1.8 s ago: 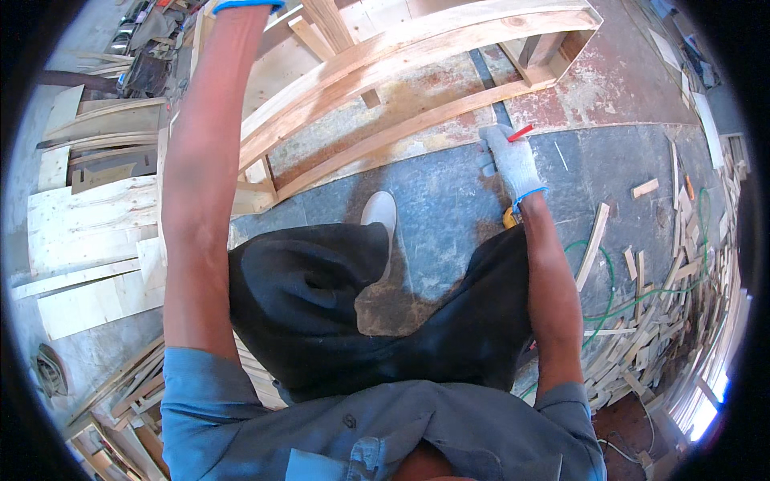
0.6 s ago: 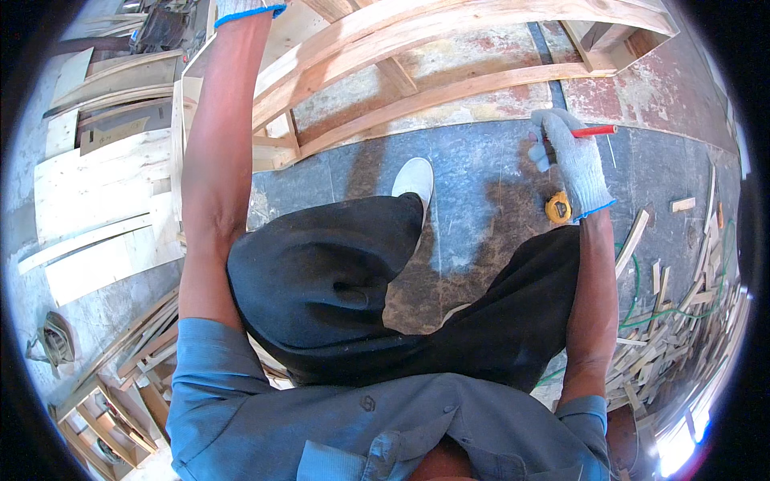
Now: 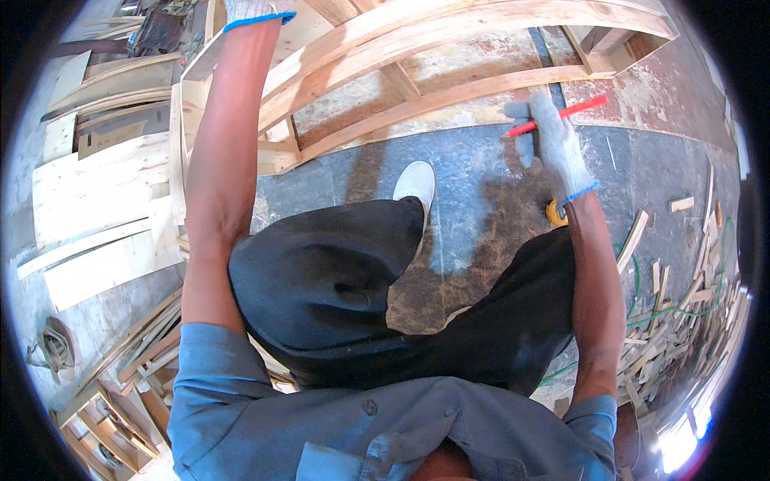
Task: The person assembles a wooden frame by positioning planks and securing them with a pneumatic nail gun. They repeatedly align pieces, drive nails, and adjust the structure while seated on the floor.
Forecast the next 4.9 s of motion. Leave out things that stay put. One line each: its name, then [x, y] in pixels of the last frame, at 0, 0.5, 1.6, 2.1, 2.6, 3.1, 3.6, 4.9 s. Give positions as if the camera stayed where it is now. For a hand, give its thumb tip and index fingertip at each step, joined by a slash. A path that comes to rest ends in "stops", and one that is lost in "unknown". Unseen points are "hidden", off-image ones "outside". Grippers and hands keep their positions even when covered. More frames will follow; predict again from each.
red pencil: [557, 115] [440, 68] [457, 58] [494, 83] [581, 116] hidden hidden outside
long wooden strip: [342, 14] [333, 2] outside [336, 3] outside hidden hidden hidden
right hand: [534, 98]/[512, 116] [425, 59]/[413, 72] [396, 49]/[392, 41] [472, 31]/[454, 20] [582, 85]/[568, 75] unknown

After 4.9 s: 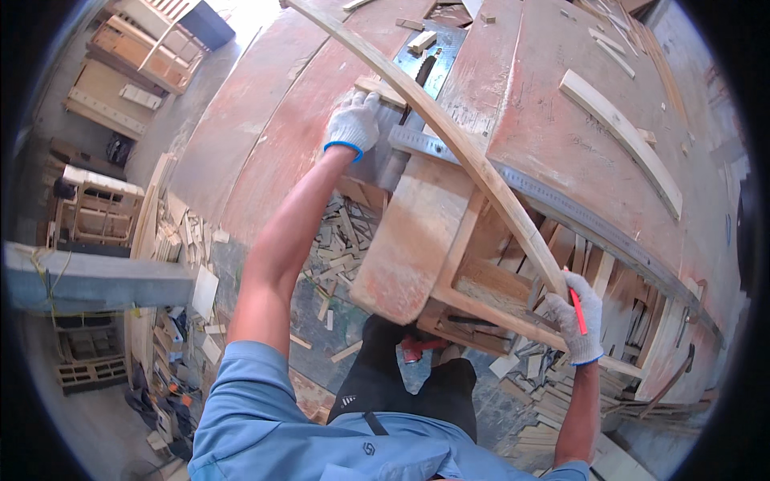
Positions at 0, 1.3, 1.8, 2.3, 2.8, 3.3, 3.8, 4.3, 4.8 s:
red pencil: [577, 310] [500, 153] [574, 207] [533, 207] [491, 169] [482, 150] [479, 144] [483, 147] [484, 138]
long wooden strip: [436, 118] [371, 111] [404, 116] [381, 112] [377, 114] [375, 114] [381, 108] [387, 107] [392, 100]
small wooden block: [381, 91] [251, 198] [248, 189] [248, 189] [248, 189] [248, 189] [248, 189] hidden hidden
left hand: [371, 116]/[373, 95] [236, 218]/[235, 198] [295, 233]/[305, 212] [369, 308]/[386, 309] [384, 294]/[403, 291] [360, 302]/[368, 301] [327, 254]/[334, 256] [367, 102]/[369, 84] [373, 97]/[375, 82]
right hand: [550, 301]/[557, 280] [486, 149]/[496, 131] [564, 185]/[566, 190] [518, 196]/[534, 177] [476, 164]/[484, 143] [467, 146]/[475, 128] [465, 141]/[475, 126] [468, 140]/[478, 123] [471, 133]/[480, 116]

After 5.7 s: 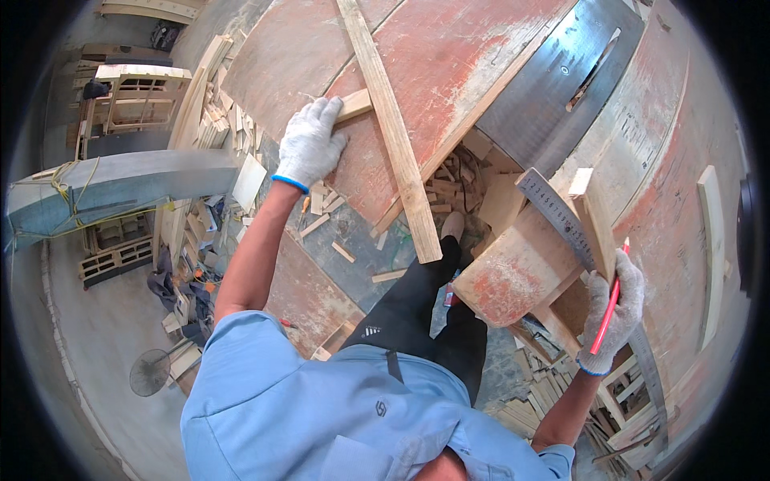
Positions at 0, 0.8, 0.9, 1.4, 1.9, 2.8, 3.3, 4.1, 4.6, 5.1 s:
red pencil: [609, 303] [582, 399] [580, 405] [564, 417] [551, 419] [443, 384] [401, 382] hidden hidden hidden
long wooden strip: [385, 108] [385, 108] [385, 108] [386, 106] [437, 230] [379, 285] stops
short wooden batten: [594, 228] [590, 346] [589, 356] [570, 378] [546, 380] [412, 372] [422, 366] [408, 363] [414, 373] [413, 374]
small wooden block: [349, 107] [368, 118] [368, 118] [368, 118] hidden hidden hidden hidden hidden hidden
left hand: [337, 127]/[340, 100] [374, 166]/[367, 160] [390, 187]/[378, 177] [412, 216]/[419, 215] [447, 322]/[458, 319] [417, 380]/[423, 366] [407, 366]/[413, 358] [398, 368]/[398, 358] [404, 391]/[400, 384] [402, 381]/[401, 377]
right hand: [595, 277]/[617, 254] [576, 380]/[594, 367] [574, 388]/[590, 375] [559, 404]/[572, 392] [542, 405]/[546, 393] [427, 383]/[431, 374] [397, 381]/[399, 376] [384, 400]/[378, 397] [379, 396]/[373, 394] [415, 378]/[415, 373]

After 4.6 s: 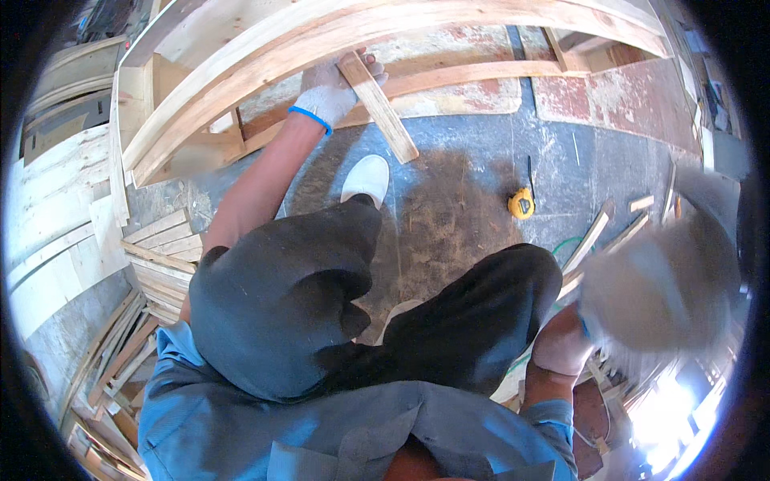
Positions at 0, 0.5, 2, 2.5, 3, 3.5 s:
short wooden batten: [377, 105] [387, 109] [356, 6] [357, 8] [357, 9] hidden
left hand: [335, 48]/[361, 46] [379, 67]/[388, 65] [328, 55]/[330, 34] [324, 62]/[327, 42] [320, 67]/[326, 48] [332, 76]/[340, 56]
right hand: [653, 194]/[639, 121] [375, 115]/[380, 109] [366, 74]/[365, 58] [366, 84]/[365, 68] [365, 82]/[365, 63] [369, 83]/[368, 73]

